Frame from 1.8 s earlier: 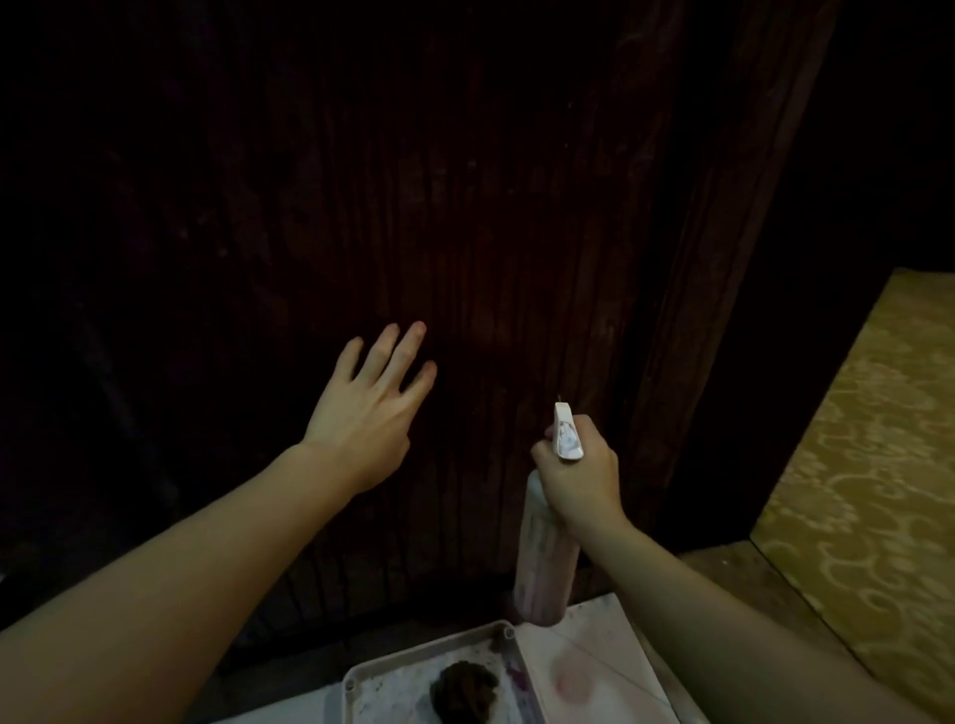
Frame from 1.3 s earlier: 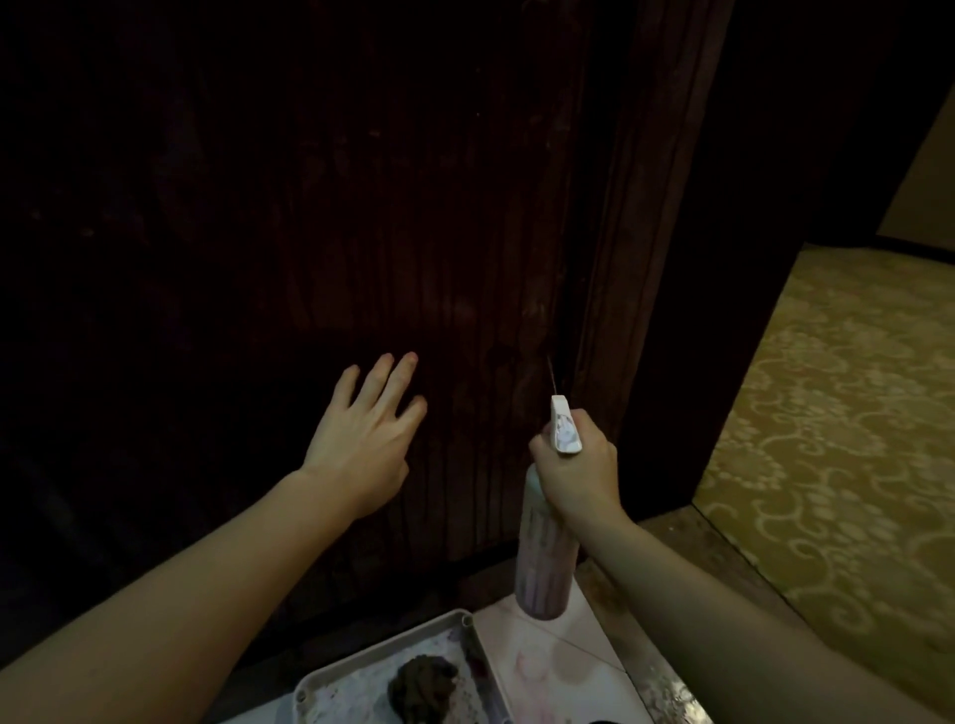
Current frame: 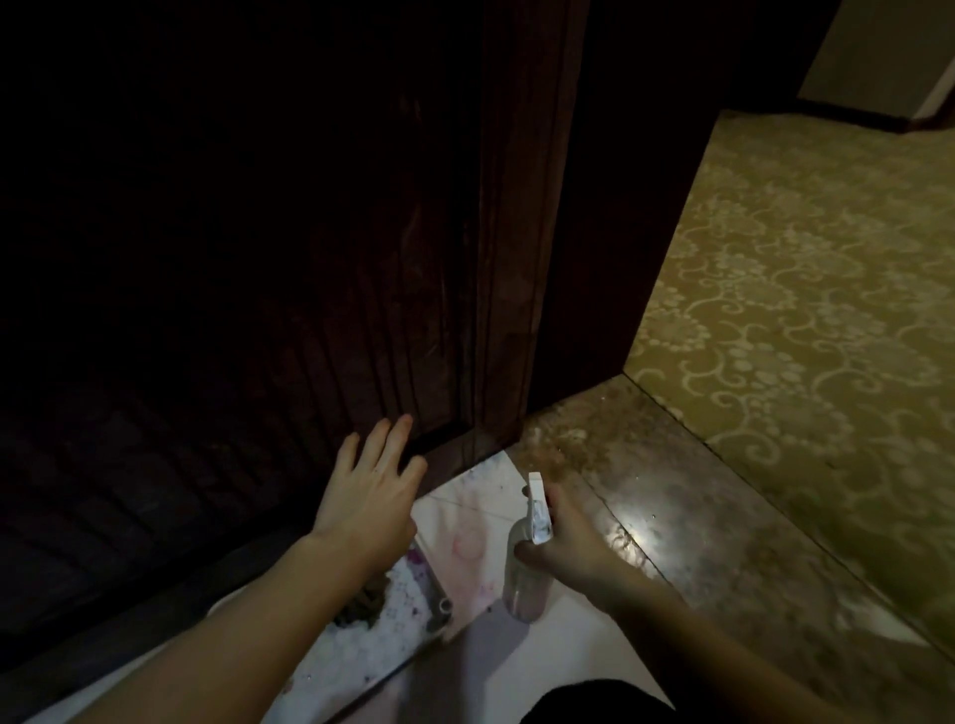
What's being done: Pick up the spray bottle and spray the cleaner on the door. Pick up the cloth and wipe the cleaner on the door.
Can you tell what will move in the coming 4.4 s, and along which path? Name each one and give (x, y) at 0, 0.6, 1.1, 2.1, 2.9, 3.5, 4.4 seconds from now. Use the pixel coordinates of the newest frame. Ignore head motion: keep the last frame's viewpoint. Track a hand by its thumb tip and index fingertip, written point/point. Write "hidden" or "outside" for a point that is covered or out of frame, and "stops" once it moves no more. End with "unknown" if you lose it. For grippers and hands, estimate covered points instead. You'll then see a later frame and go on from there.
translucent spray bottle with white trigger: (530, 555) (524, 587) (473, 575) (473, 575) (473, 575) hidden hidden
dark grey-brown cloth: (363, 602) (363, 602) (363, 602) (341, 584) (352, 442) (228, 189) hidden
left hand: (389, 554)/(397, 486) (385, 516)/(378, 461) (325, 535)/(329, 480) (317, 536)/(312, 479) (339, 451)/(345, 428) (67, 169)/(37, 87) unknown
right hand: (520, 545)/(524, 496) (494, 548)/(526, 488) (405, 542)/(407, 527) (352, 572)/(343, 573) (330, 415)/(339, 415) (179, 138)/(216, 111) unknown

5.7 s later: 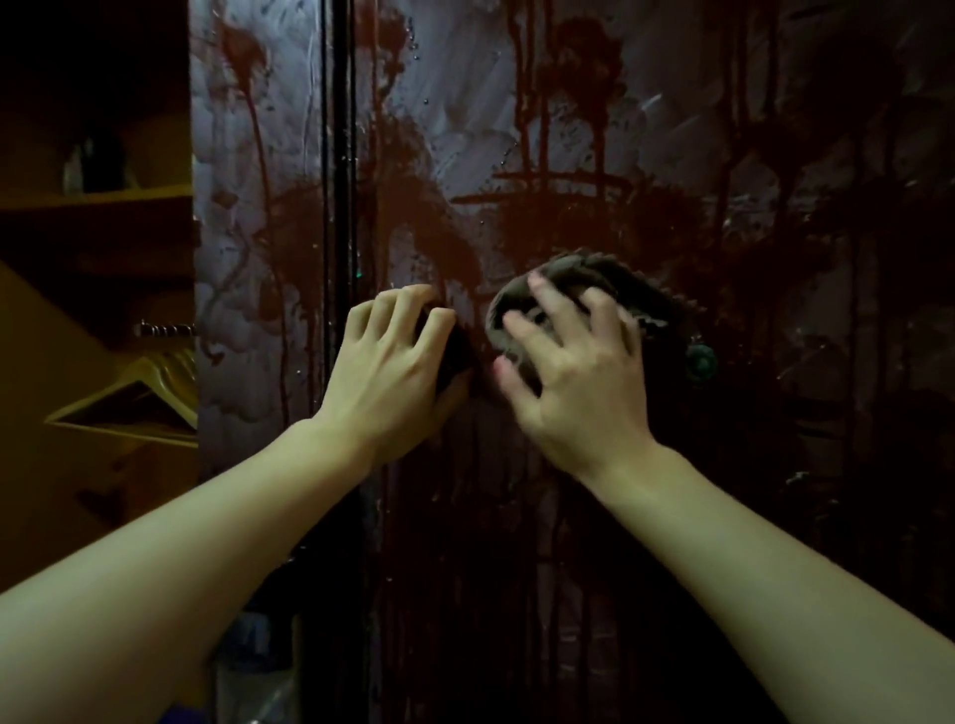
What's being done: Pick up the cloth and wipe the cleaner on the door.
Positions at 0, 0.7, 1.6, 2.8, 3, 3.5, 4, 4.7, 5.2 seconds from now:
dark grey-brown cloth: (579, 296) (470, 255) (396, 213) (279, 308) (278, 216) (242, 227) (279, 219) (260, 89) (286, 154)
left hand: (467, 369)/(436, 320) (359, 356)/(334, 302) (321, 334)/(279, 266) (242, 377)/(203, 297) (227, 362)/(181, 284) (213, 342)/(168, 264) (230, 283)/(191, 219) (201, 262)/(179, 211) (252, 246)/(236, 209)
right hand: (502, 361)/(513, 323) (420, 332)/(416, 274) (351, 291)/(353, 235) (265, 381)/(260, 362) (233, 302)/(237, 267) (211, 309)/(221, 293) (270, 296)/(256, 273) (213, 171)/(194, 123) (273, 239)/(269, 210)

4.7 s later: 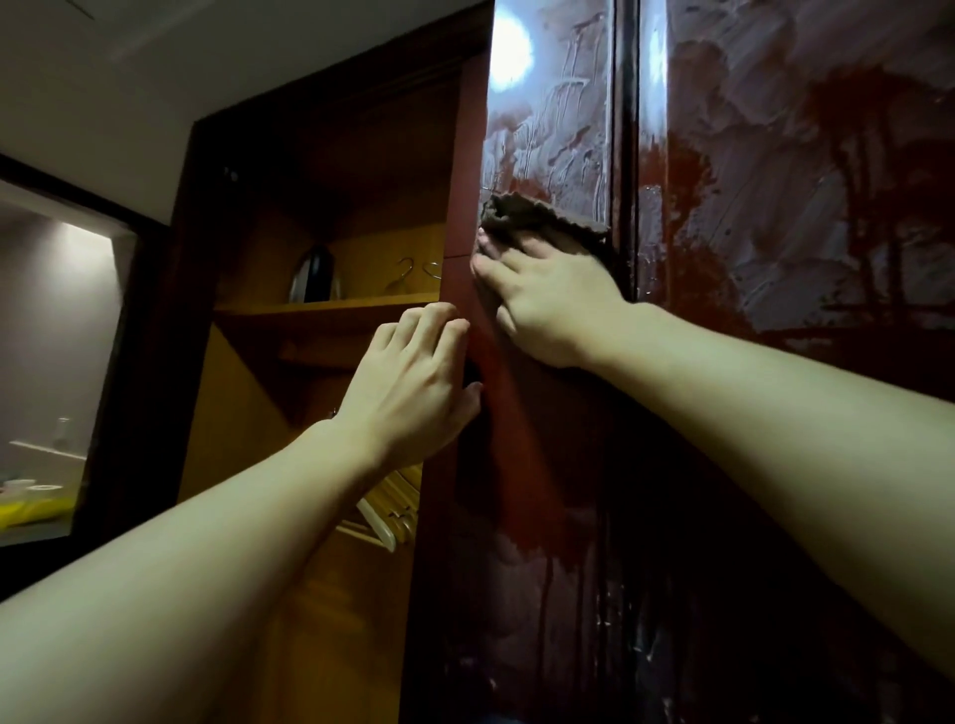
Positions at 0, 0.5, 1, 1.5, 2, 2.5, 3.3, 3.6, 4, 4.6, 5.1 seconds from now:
dark grey-brown cloth: (543, 227) (570, 285) (588, 260) (531, 230) (520, 154) (527, 113) (538, 32) (606, 0) outside outside outside
left hand: (476, 387)/(453, 335) (527, 374)/(505, 334) (537, 358)/(510, 324) (499, 305)/(469, 283) (493, 275)/(465, 246) (509, 240)/(482, 211) (522, 176)/(484, 142) (532, 142)/(501, 97) (537, 122)/(502, 75) (548, 92)/(513, 54) (554, 78)/(526, 39)
right hand: (491, 301)/(473, 257) (554, 368)/(534, 335) (569, 343)/(542, 310) (504, 304)/(477, 266) (491, 225)/(463, 191) (488, 174)/(464, 145) (502, 98)/(483, 77) (556, 72)/(549, 48) (510, 52)/(492, 27) (510, 16)/(495, 5) (560, 29)/(553, 24)

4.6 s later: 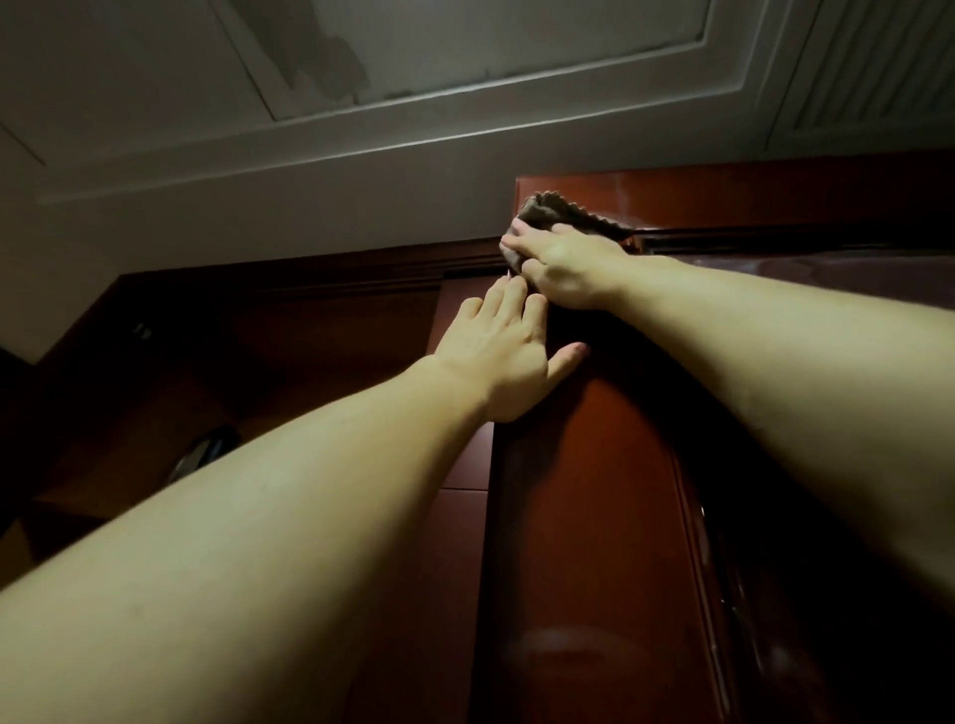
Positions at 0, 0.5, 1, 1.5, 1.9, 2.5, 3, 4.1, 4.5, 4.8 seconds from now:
dark grey-brown cloth: (564, 219) (629, 242) (680, 256) (770, 254) (783, 264) outside outside outside outside outside
left hand: (576, 341)/(530, 295) (581, 328)/(544, 284) (618, 325)/(553, 296) (673, 334)/(614, 296) (682, 349)/(661, 312) (857, 374)/(782, 326) (911, 388)/(826, 344) outside outside outside
right hand: (528, 261)/(507, 247) (585, 284)/(572, 277) (633, 287)/(618, 256) (716, 307)/(685, 271) (729, 307)/(708, 263) (944, 325)/(915, 278) outside/(906, 305) outside outside outside

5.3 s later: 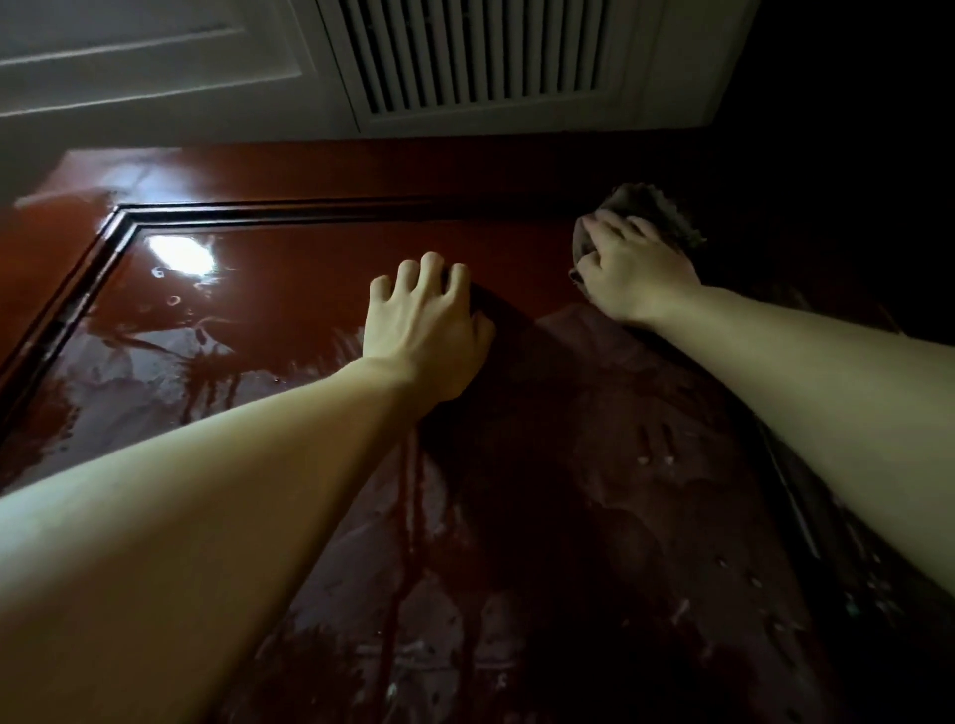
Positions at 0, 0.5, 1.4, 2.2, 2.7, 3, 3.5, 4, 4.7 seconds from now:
dark grey-brown cloth: (634, 221) (661, 213) (696, 204) (701, 287) (575, 285) (400, 324) (201, 360) (101, 372) (118, 272)
left hand: (482, 311)/(452, 277) (564, 308)/(531, 263) (574, 307)/(536, 257) (574, 340)/(533, 282) (361, 358)/(320, 320) (291, 375)/(247, 338) (124, 392)/(98, 353) (16, 418)/(27, 383) outside
right hand: (583, 248)/(586, 212) (618, 244)/(611, 208) (639, 233)/(643, 202) (619, 329)/(616, 274) (491, 332)/(503, 275) (361, 402)/(353, 332) (142, 452)/(137, 371) (21, 456)/(29, 382) (62, 330)/(81, 291)

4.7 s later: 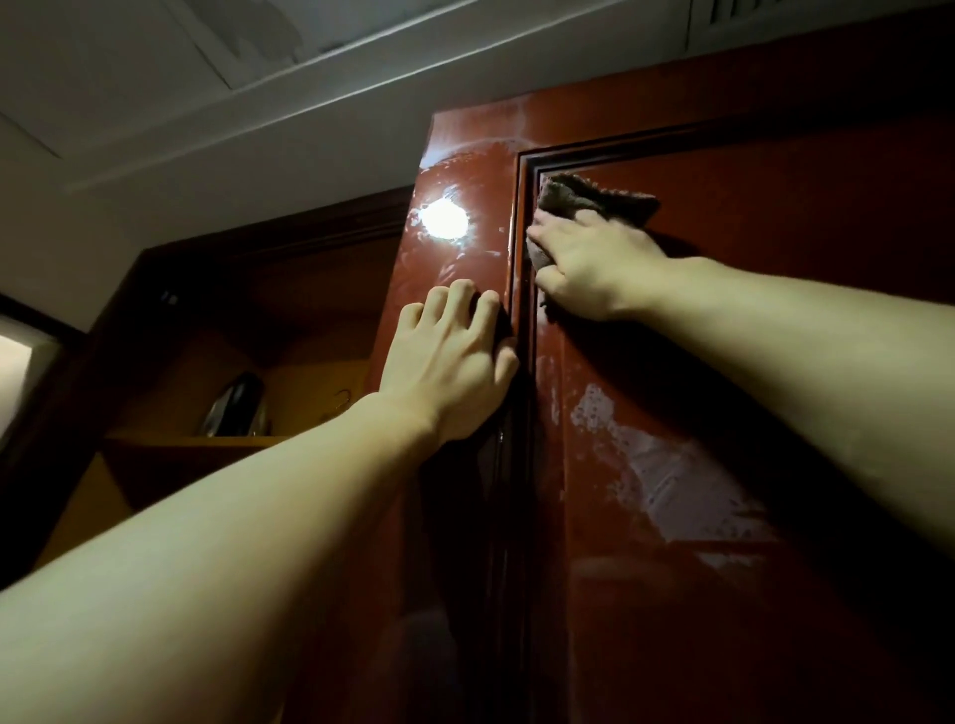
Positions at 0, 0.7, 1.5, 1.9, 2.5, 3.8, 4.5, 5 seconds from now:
dark grey-brown cloth: (582, 206) (559, 302) (674, 331) (856, 346) outside outside outside outside
left hand: (512, 343)/(486, 308) (499, 357)/(477, 327) (549, 387)/(530, 348) (655, 405)/(623, 361) (895, 413)/(828, 363) outside outside outside
right hand: (538, 266)/(525, 232) (517, 390)/(492, 319) (609, 421)/(587, 341) (759, 439)/(732, 346) outside/(933, 491) outside outside outside

